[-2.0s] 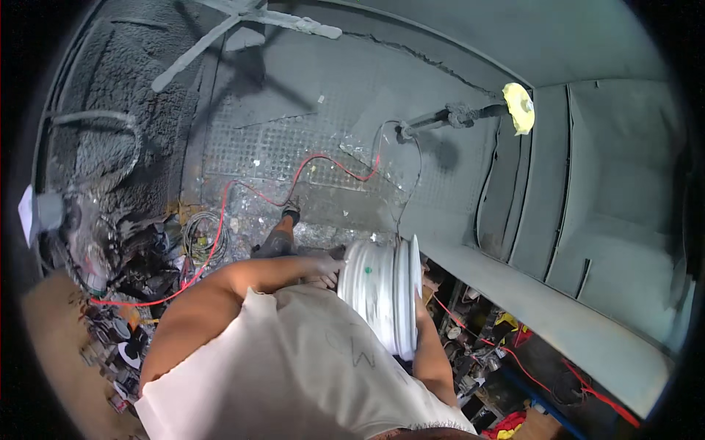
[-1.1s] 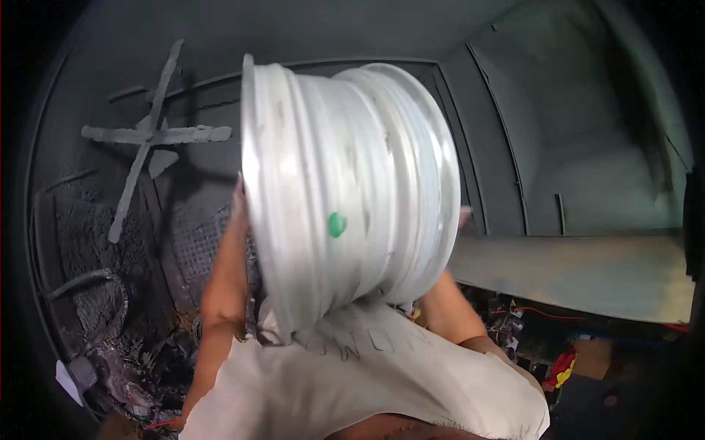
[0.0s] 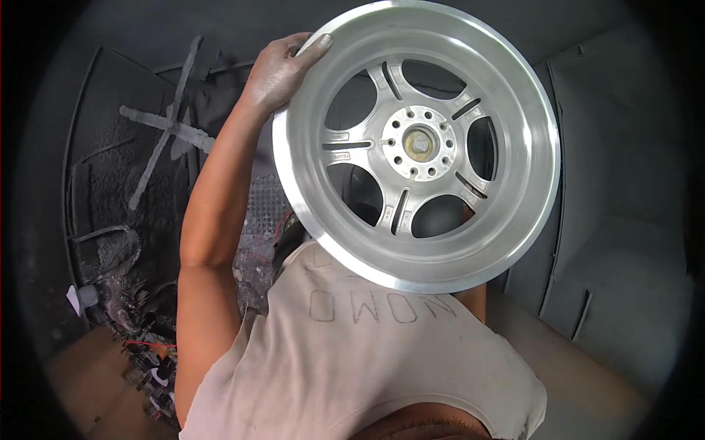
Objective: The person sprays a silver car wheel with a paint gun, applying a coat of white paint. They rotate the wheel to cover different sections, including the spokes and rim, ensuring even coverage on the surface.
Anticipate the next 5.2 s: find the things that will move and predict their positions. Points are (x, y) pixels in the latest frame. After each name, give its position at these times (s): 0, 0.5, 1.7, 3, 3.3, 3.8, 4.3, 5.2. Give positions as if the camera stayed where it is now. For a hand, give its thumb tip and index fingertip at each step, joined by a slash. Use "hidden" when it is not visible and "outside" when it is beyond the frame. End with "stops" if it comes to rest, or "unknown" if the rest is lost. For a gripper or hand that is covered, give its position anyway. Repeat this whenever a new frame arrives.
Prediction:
silver car wheel: (418, 145) (426, 143) (444, 159) stops
paint spray gun with cup: (94, 298) (94, 298) (94, 298) (147, 289) (274, 310) (413, 351) (364, 350) (231, 325)
white paper paint strainer: (74, 299) (74, 299) (74, 299) (140, 263) (277, 314) (453, 399) (377, 420) (172, 347)
red air hose: (149, 344) (149, 344) (149, 344) (205, 338) (243, 343) (300, 378) (290, 340) (220, 347)
left hand: (326, 38)/(318, 42) (296, 85)/(320, 89) (224, 352)/(225, 354) (160, 320)/(156, 316) (245, 317)/(236, 307) (354, 344)/(362, 333) (368, 348)/(383, 348) (184, 339)/(181, 337)
right hand: (508, 208)/(489, 184) (476, 219)/(466, 206) (338, 275)/(343, 281) (194, 321)/(203, 301) (243, 297)/(280, 279) (392, 324)/(421, 309) (354, 335)/(368, 315) (247, 325)/(245, 309)

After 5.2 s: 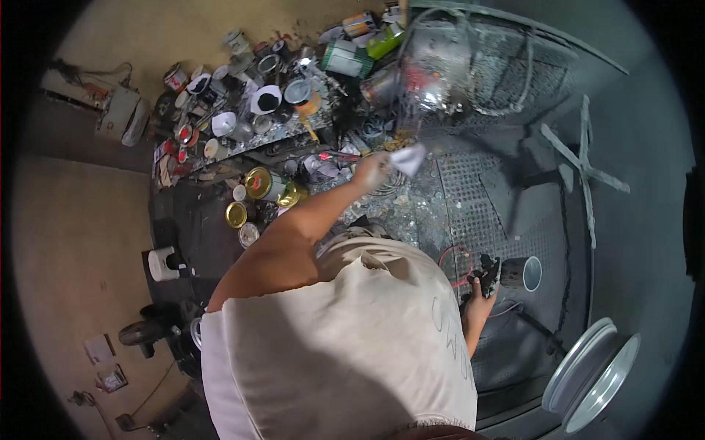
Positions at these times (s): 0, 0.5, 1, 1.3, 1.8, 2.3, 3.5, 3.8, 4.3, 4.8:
paint spray gun with cup: (498, 274) (467, 251) (526, 297) (533, 370) (542, 424) (580, 439) outside (521, 405) (504, 439) (511, 426)
white paper paint strainer: (407, 159) (299, 84) hidden hidden hidden hidden hidden hidden hidden hidden
red air hose: (454, 253) (434, 243) (493, 277) (485, 363) (517, 395) (573, 406) (513, 416) (545, 389) (515, 412) (519, 409)
left hand: (389, 165)/(389, 159) (299, 97)/(287, 90) (448, 293)/(453, 292) (475, 323)/(475, 324) (573, 366)/(573, 369) (577, 366)/(570, 375) (577, 385)/(585, 391) (582, 380)/(588, 386) (599, 361)/(600, 365) (618, 347)/(619, 351)
right hand: (476, 279)/(486, 272) (439, 252)/(446, 252) (508, 301)/(510, 302) (527, 372)/(541, 371) (544, 420)/(549, 418) (585, 426)/(585, 431) (519, 435)/(514, 439) (531, 412)/(528, 409) (511, 433)/(507, 438) (519, 427)/(517, 432)

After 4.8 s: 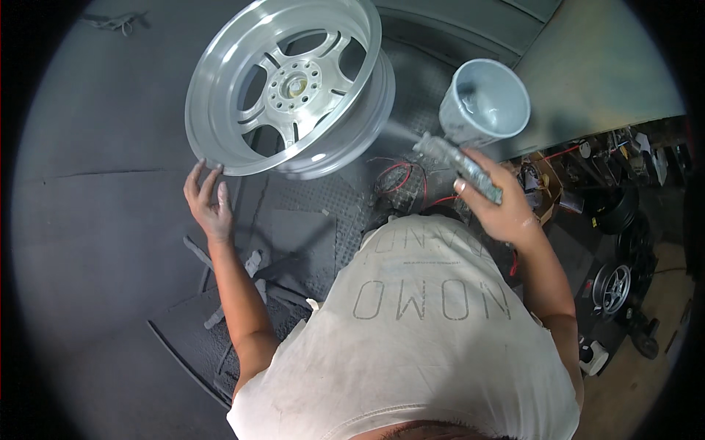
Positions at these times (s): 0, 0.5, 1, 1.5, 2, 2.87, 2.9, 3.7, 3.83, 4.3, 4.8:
paint spray gun with cup: (463, 145) (441, 175) (486, 132) (457, 151) (435, 170) (435, 177) (436, 176) (444, 156) (468, 134) (432, 180) (475, 118)
red air hose: (441, 200) (393, 170) (450, 186) (435, 197) (392, 168) (391, 165) (394, 165) (427, 200) (441, 190) (386, 169) (439, 178)
left hand: (225, 181)/(220, 168) (312, 188)/(290, 160) (272, 197)/(256, 173) (223, 185)/(215, 166) (316, 187)/(290, 155) (234, 186)/(227, 163) (229, 184)/(221, 162) (299, 189)/(280, 157) (294, 186)/(278, 158) (246, 186)/(239, 166) (287, 188)/(268, 160)
right hand: (460, 184)/(465, 150) (443, 208)/(442, 178) (475, 166)/(483, 139) (455, 188)/(457, 158) (440, 205)/(440, 177) (440, 208)/(438, 180) (438, 211)/(435, 181) (442, 189)/(444, 159) (458, 166)/(464, 140) (436, 217)/(431, 188) (465, 150)/(472, 126)

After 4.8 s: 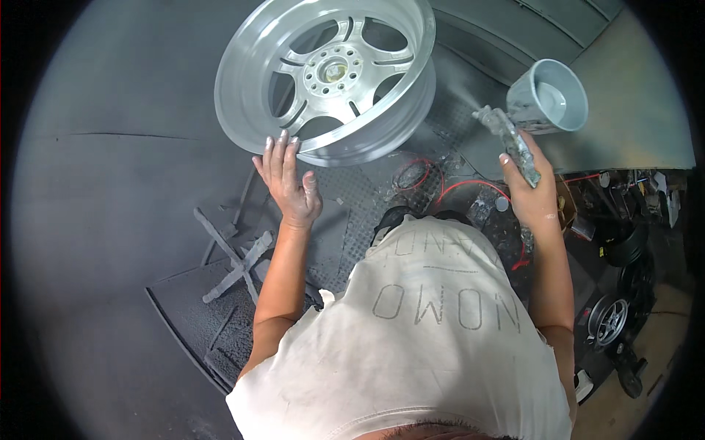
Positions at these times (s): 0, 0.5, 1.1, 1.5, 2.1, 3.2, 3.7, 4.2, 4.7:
silver car wheel: (329, 74) (328, 75) (334, 75) (334, 75) (334, 75) (353, 74) (353, 76) (343, 72) (351, 68)
paint spray gun with cup: (515, 129) (483, 161) (521, 154) (511, 171) (466, 198) (413, 50) (428, 25) (428, 42) (422, 51)
red air hose: (471, 183) (456, 200) (459, 214) (472, 223) (417, 202) (396, 158) (439, 135) (440, 127) (452, 105)
left hand: (312, 170)/(295, 138) (294, 165)/(282, 140) (343, 205)/(377, 164) (351, 200)/(382, 184) (354, 191)/(356, 182) (287, 153)/(303, 156) (264, 126)/(276, 123) (288, 146)/(301, 145) (314, 155)/(324, 156)
right hand: (502, 159)/(511, 135) (478, 193)/(482, 165) (508, 184)/(506, 162) (504, 205)/(500, 182) (485, 248)/(459, 207) (416, 94)/(421, 72) (433, 63)/(429, 37) (437, 78)/(435, 54) (429, 84)/(423, 63)

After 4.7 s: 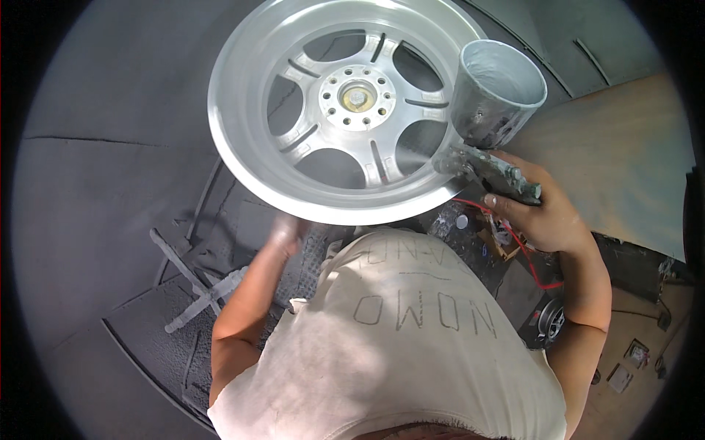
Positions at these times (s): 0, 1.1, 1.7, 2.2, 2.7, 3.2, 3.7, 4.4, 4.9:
silver car wheel: (355, 99) (354, 97) (350, 102) (378, 95) (379, 95) (399, 97) (392, 99) (382, 96) (378, 93)
paint spray gun with cup: (489, 152) (502, 138) (473, 163) (480, 151) (468, 131) (482, 139) (460, 120) (434, 86) (434, 35)
red air hose: (507, 229) (493, 220) (463, 233) (511, 233) (486, 215) (524, 235) (494, 235) (491, 236) (494, 224)
left hand: (300, 195)/(307, 193) (312, 195)/(320, 191) (341, 216)/(346, 206) (344, 206)/(343, 190) (353, 207)/(357, 203) (335, 196)/(337, 183) (386, 227)/(390, 218) (337, 199)/(341, 191) (376, 229)/(380, 212)
right hand: (492, 201)/(482, 161) (501, 185)/(496, 145) (476, 222)/(465, 167) (497, 203)/(480, 159) (481, 183)/(467, 140) (490, 189)/(481, 145) (464, 166)/(452, 123) (437, 130)/(428, 96) (428, 73)/(425, 45)

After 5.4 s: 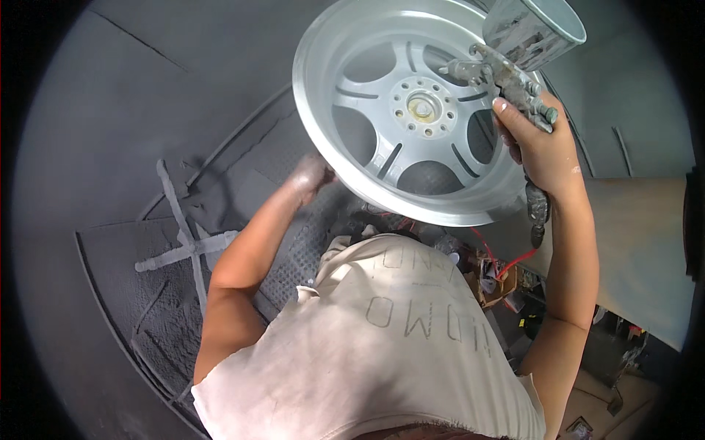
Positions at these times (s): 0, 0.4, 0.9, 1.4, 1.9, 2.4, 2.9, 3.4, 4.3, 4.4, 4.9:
silver car wheel: (422, 108) (425, 107) (437, 112) (406, 114) (425, 109) (435, 118) (424, 120) (423, 111) (414, 105) stops
paint spray gun with cup: (510, 71) (532, 67) (543, 78) (542, 69) (613, 141) (607, 224) (551, 240) (462, 116) (547, 69) (558, 83) (497, 120)
red air hose: (490, 253) (497, 257) (505, 259) (478, 260) (518, 284) (542, 303) (524, 315) (497, 274) (471, 250) (470, 250) (487, 258)
left hand: (334, 156)/(343, 156) (376, 229)/(385, 224) (365, 196)/(369, 193) (317, 185)/(318, 176) (398, 245)/(407, 238) (391, 230)/(395, 213) (412, 251)/(422, 250) (359, 203)/(364, 187) (368, 228)/(382, 211) (369, 228)/(383, 211) (363, 224)/(374, 208)
right hand: (494, 102)/(493, 97) (516, 91)/(516, 80) (528, 99)/(533, 80) (528, 95)/(535, 71) (601, 166)/(603, 143) (594, 263)/(600, 225) (543, 291)/(547, 240) (448, 167)/(436, 116) (520, 98)/(523, 63) (534, 107)/(534, 75) (483, 163)/(472, 119)

